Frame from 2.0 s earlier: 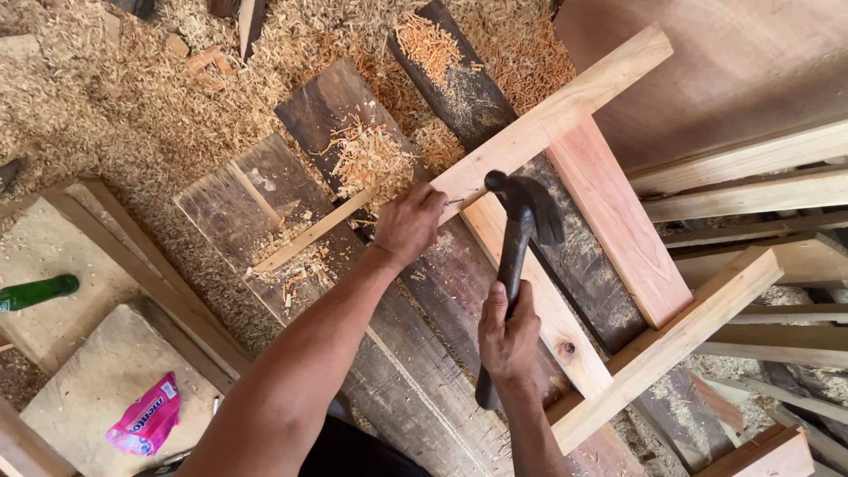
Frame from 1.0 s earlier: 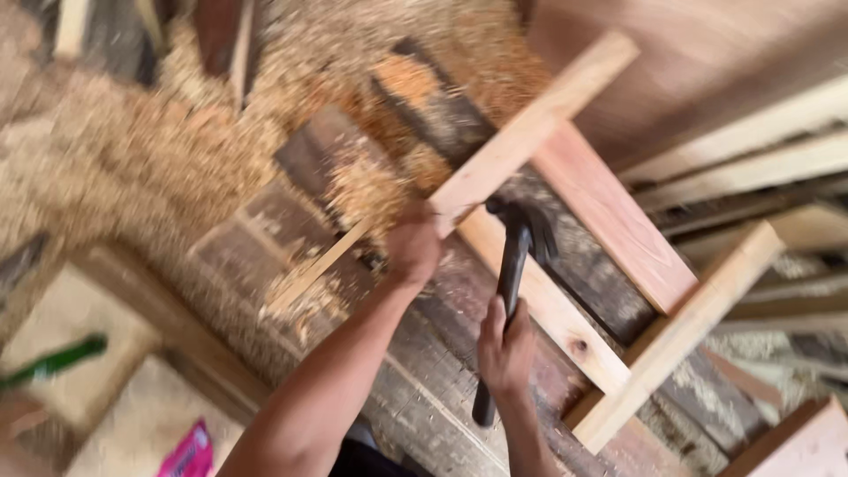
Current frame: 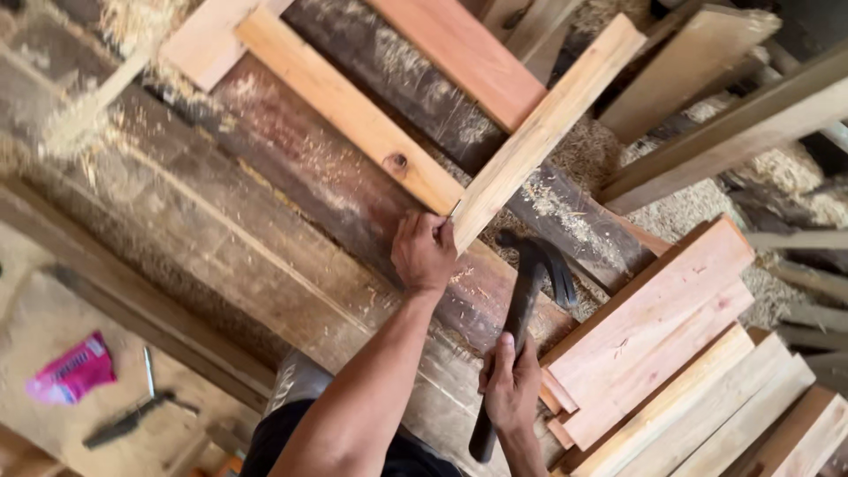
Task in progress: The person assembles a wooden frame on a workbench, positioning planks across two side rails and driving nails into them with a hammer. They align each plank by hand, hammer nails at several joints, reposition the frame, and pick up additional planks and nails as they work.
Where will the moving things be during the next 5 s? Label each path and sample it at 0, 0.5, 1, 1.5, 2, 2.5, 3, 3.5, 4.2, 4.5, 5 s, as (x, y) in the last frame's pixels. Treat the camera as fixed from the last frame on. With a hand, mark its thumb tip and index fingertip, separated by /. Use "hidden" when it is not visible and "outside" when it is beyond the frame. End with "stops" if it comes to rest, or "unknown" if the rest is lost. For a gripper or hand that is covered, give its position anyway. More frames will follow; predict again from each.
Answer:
claw hammer: (518, 318) (507, 283) (520, 283) (526, 289) (534, 320) (529, 319) (540, 310) (532, 309) (568, 324) (554, 326) (514, 315)
small metal nail: (452, 212) (454, 228) (461, 238) (465, 231) (473, 237) (466, 252) (468, 257) (467, 254) (467, 251) stops
left hand: (448, 222)/(439, 225) (449, 237)/(442, 244) (453, 246)/(447, 248) (459, 246)/(452, 248) (464, 253)/(455, 250) (460, 261)/(453, 264) (462, 267)/(455, 267) (462, 267)/(455, 269) (465, 267)/(452, 262) (469, 262)/(456, 258) (461, 263)/(451, 254)
right hand: (507, 336)/(496, 348) (499, 302)/(500, 319) (509, 304)/(515, 306) (514, 297)/(517, 315) (524, 331)/(523, 347) (521, 335)/(519, 350) (533, 338)/(530, 350) (525, 330)/(527, 330) (553, 352)/(544, 358) (540, 355)/(536, 367) (505, 319)/(511, 329)

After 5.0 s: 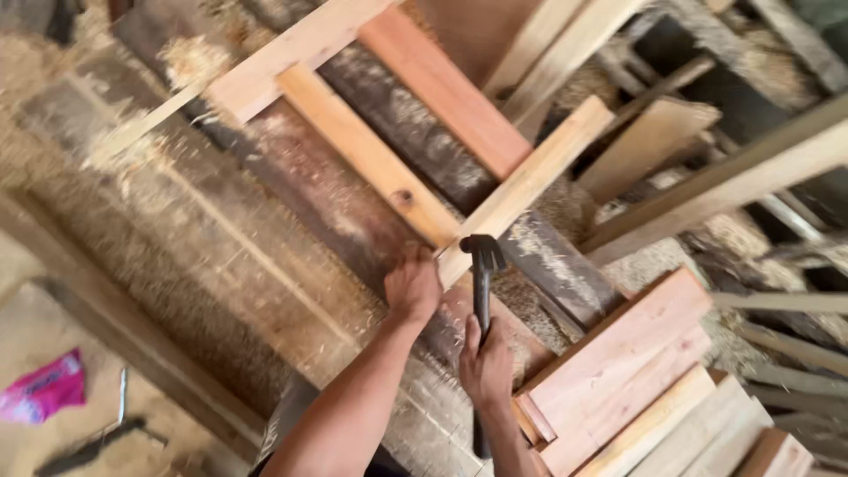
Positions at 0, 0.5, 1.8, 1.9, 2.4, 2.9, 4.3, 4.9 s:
claw hammer: (481, 311) (514, 325) (523, 247) (524, 241) (528, 234) (526, 251) (539, 305) (539, 305)
wooden frame: (443, 95) (443, 95) (455, 109) (456, 112) (452, 114) stops
left hand: (434, 264)/(426, 256) (423, 243)/(435, 219) (349, 91)/(309, 35) (347, 103)/(312, 63) (340, 101)/(311, 72) (356, 82)/(352, 72) (436, 239)/(419, 217) (436, 231)/(418, 222)
right hand: (472, 313)/(477, 326) (487, 339)/(497, 353) (486, 249)/(507, 271) (486, 246)/(512, 267) (497, 251)/(518, 261) (512, 255)/(521, 276) (500, 259)/(489, 278) (510, 264)/(486, 297)

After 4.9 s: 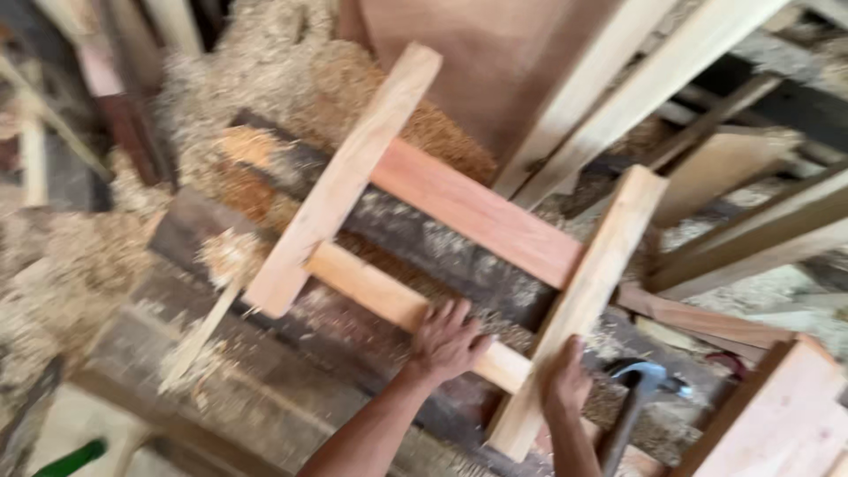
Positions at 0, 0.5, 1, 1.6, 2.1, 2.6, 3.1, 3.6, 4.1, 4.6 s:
claw hammer: (624, 424) (624, 424) (624, 424) (624, 424) (624, 438) (598, 450) outside outside outside outside
left hand: (490, 339)/(468, 325) (493, 338)/(472, 331) (485, 412)/(478, 394) (485, 410)/(480, 386) (479, 402)/(474, 383) (511, 416)/(492, 377) (553, 467)/(558, 412) (595, 461)/(581, 432) (461, 353)/(507, 313) (480, 355)/(503, 322)
right hand: (577, 340)/(557, 372) (578, 344)/(557, 375) (604, 341)/(581, 361) (599, 345)/(561, 354) (618, 423)/(630, 436) (546, 437)/(565, 433) (580, 445)/(581, 424) (589, 423)/(602, 420) (563, 375)/(556, 406) (547, 396)/(543, 415)

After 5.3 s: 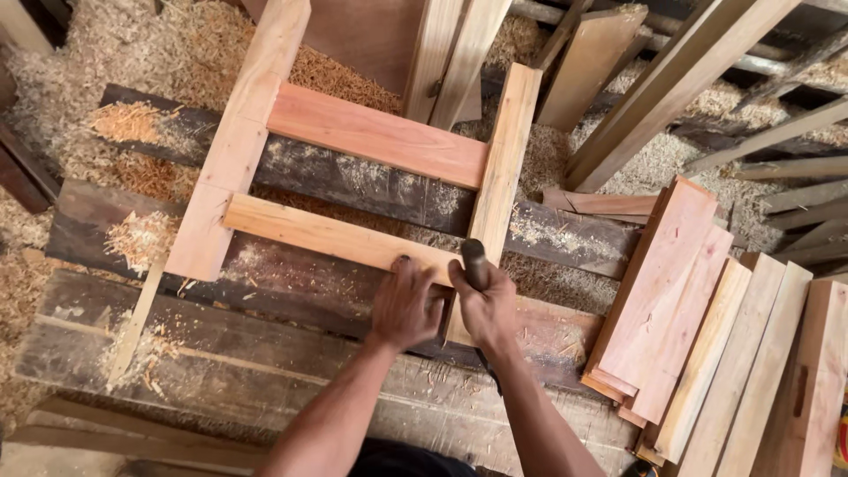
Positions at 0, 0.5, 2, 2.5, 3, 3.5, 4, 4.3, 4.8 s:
claw hammer: (484, 305) (539, 308) (515, 299) (559, 323) (545, 345) (539, 350) (548, 348) (548, 327) (559, 345)
wooden frame: (378, 136) (359, 134) (378, 128) (378, 136) (372, 194) (374, 208) (378, 223) (390, 220) (383, 223)
left hand: (442, 302)/(437, 270) (416, 219)/(393, 199) (389, 187)/(390, 162) (369, 241)/(381, 204) (374, 334)/(374, 291) (389, 351)/(384, 308) (368, 314)/(342, 272) (293, 236)/(248, 214) (280, 231)/(230, 204)
right hand: (458, 267)/(460, 279) (546, 247)/(562, 254) (558, 234)/(546, 236) (576, 248)/(578, 259) (535, 280)/(541, 285) (536, 291)/(552, 289) (533, 299)/(559, 301) (567, 301)/(555, 308) (570, 335)/(554, 337)

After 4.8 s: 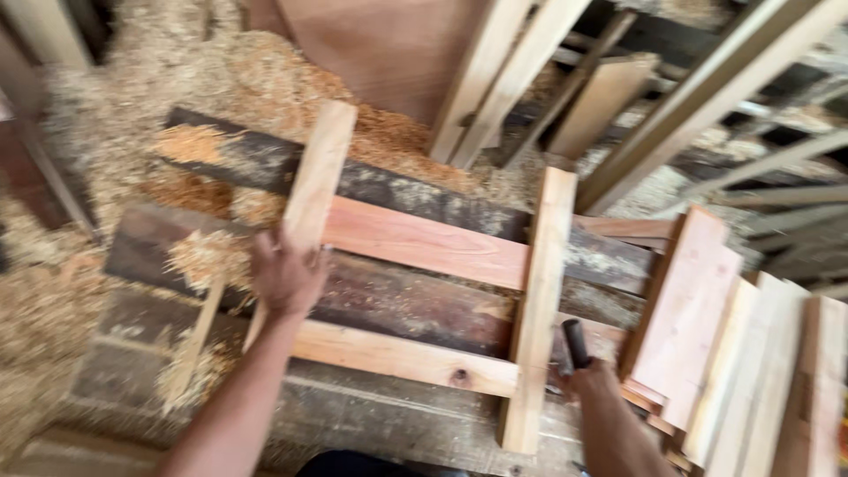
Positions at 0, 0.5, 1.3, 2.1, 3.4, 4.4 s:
claw hammer: (579, 360) (591, 386) (571, 332) (604, 335) (577, 446) (603, 355)
wooden frame: (424, 244) (424, 245) (420, 251) (442, 262) (452, 264) (452, 264)
left hand: (327, 250)/(281, 223) (324, 255)/(275, 233) (318, 253)/(266, 237) (332, 282)/(278, 267) (538, 349)/(500, 337) (539, 306)/(504, 239)
right hand: (588, 352)/(571, 354) (589, 405)/(581, 377) (541, 338)/(545, 341) (575, 340)/(575, 337) (573, 461)/(568, 441) (586, 358)/(581, 362)

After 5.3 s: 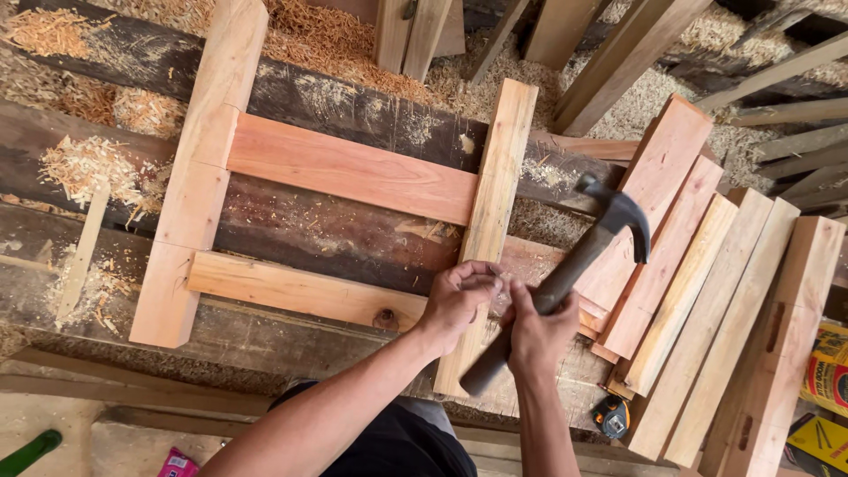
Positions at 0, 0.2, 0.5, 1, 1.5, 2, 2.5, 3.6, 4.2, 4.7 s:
claw hammer: (570, 272) (556, 254) (559, 269) (549, 244) (559, 243) (525, 256) (542, 312) (541, 323) (499, 331) (493, 303)
small metal nail: (502, 278) (493, 238) (482, 187) (482, 189) (485, 195) (482, 197) hidden hidden hidden hidden
left hand: (498, 285)/(503, 272) (490, 241)/(491, 252) (480, 182)/(486, 180) (480, 187)/(487, 182) (480, 190)/(488, 187) (489, 199)/(481, 173) (437, 246)/(473, 154) (469, 166)/(506, 164) stops
right hand: (518, 281)/(535, 289) (525, 255)/(533, 266) (532, 280)/(541, 289) (541, 263)/(538, 272) (535, 262)/(531, 253) (521, 259)/(514, 264) (546, 285)/(524, 277) (547, 296)/(527, 289) (487, 333)/(486, 322) (481, 311)/(481, 291)

